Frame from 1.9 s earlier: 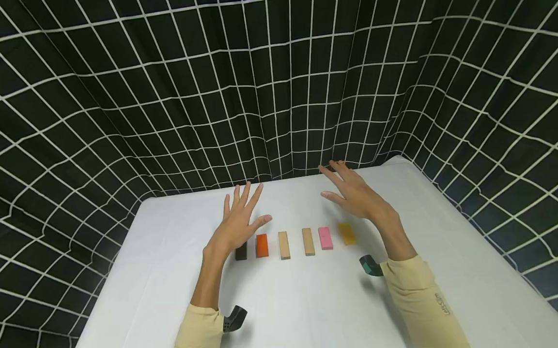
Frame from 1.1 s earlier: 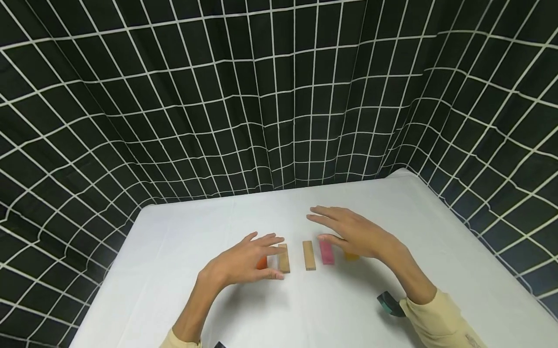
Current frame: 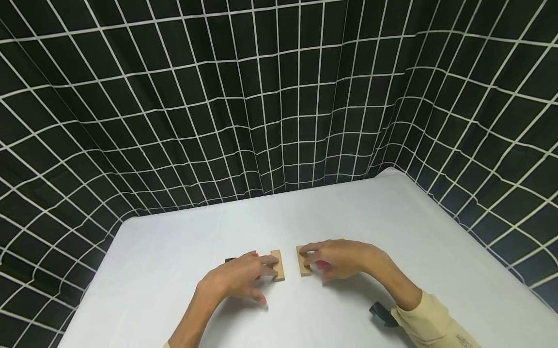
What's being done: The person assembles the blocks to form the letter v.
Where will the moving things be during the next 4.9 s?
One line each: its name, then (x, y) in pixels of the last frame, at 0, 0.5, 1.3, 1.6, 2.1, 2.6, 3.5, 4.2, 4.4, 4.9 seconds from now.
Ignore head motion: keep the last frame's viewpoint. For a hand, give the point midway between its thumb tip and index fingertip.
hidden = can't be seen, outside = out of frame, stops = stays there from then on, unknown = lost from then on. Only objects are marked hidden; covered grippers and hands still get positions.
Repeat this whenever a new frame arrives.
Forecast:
left hand: (277, 293) (278, 292) (286, 287) (287, 286) (287, 285) (286, 283) (289, 285) (287, 278) stops
right hand: (321, 276) (318, 273) (314, 277) (314, 275) (315, 275) (314, 273) (314, 275) (311, 269) (310, 268) (327, 259)

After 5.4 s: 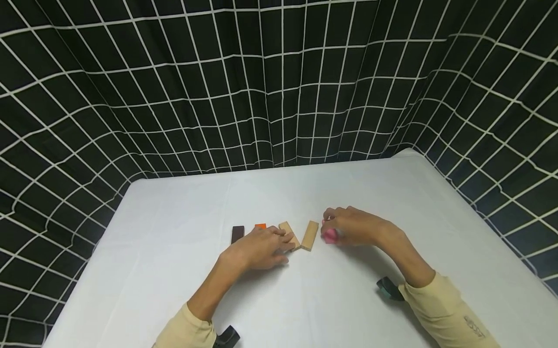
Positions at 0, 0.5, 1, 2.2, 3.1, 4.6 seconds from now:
pink block: (330, 233) (334, 234) (338, 222) (319, 210) (317, 215) (318, 217)
right hand: (335, 242) (339, 240) (342, 228) (320, 218) (324, 222) (323, 224)

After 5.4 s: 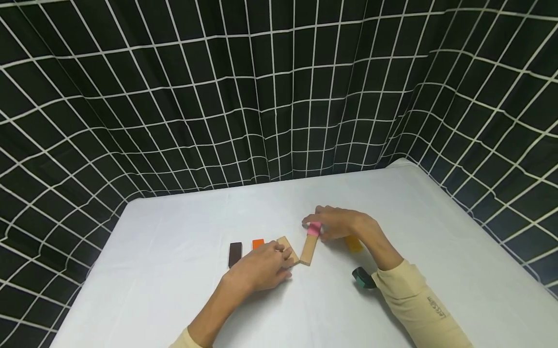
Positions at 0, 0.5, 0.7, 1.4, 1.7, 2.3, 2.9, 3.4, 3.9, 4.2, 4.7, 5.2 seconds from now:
yellow block: (353, 243) (353, 243) (353, 243) (350, 239) (350, 238) (347, 233) (336, 211) (324, 202) (321, 208) (321, 209) stops
right hand: (318, 233) (338, 225) (345, 233) (353, 245) (353, 245) (348, 238) (340, 215) (329, 206) (323, 211) (327, 211) (330, 215) (331, 219)

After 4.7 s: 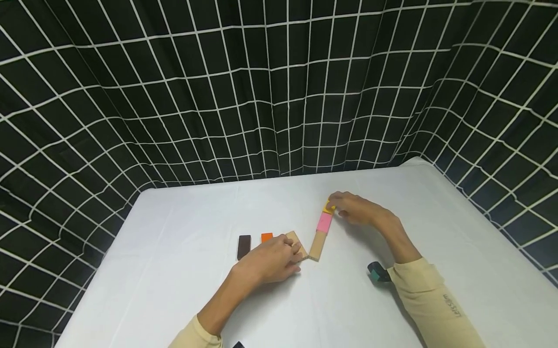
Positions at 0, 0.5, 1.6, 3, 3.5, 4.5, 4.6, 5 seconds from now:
orange block: (267, 238) (267, 238) (267, 238) (267, 238) (267, 238) (267, 238) (267, 238) (265, 250)
left hand: (306, 264) (306, 265) (307, 265) (306, 267) (306, 265) (275, 246) (273, 248) (273, 254)

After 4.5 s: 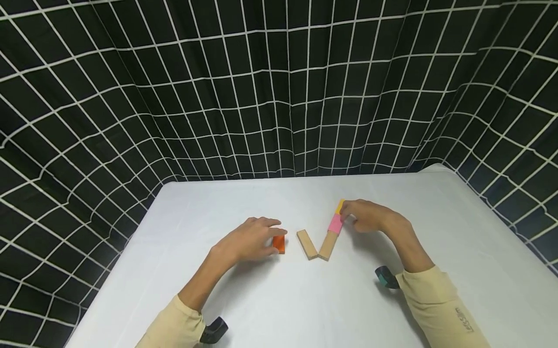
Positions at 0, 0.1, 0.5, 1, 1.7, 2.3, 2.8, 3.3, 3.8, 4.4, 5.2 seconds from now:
orange block: (279, 244) (279, 244) (278, 244) (281, 244) (288, 229) (297, 218) stops
left hand: (287, 243) (286, 244) (285, 250) (288, 249) (296, 231) (306, 224) (305, 221) (305, 224) (306, 223) (304, 222) (271, 236)

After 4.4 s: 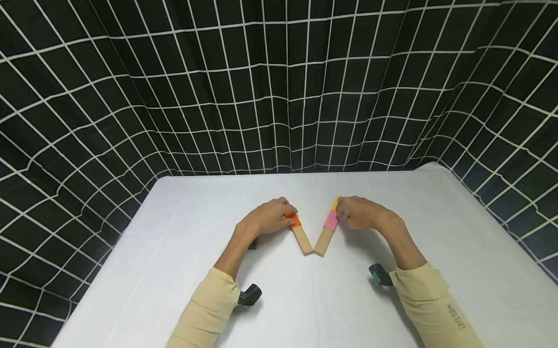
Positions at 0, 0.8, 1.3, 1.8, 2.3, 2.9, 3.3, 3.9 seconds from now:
dark brown block: (254, 245) (254, 245) (251, 240) (252, 241) (259, 231) (278, 206) (285, 201) (285, 203)
left hand: (300, 219) (267, 233) (260, 246) (261, 246) (268, 234) (287, 207) (294, 202) (294, 204)

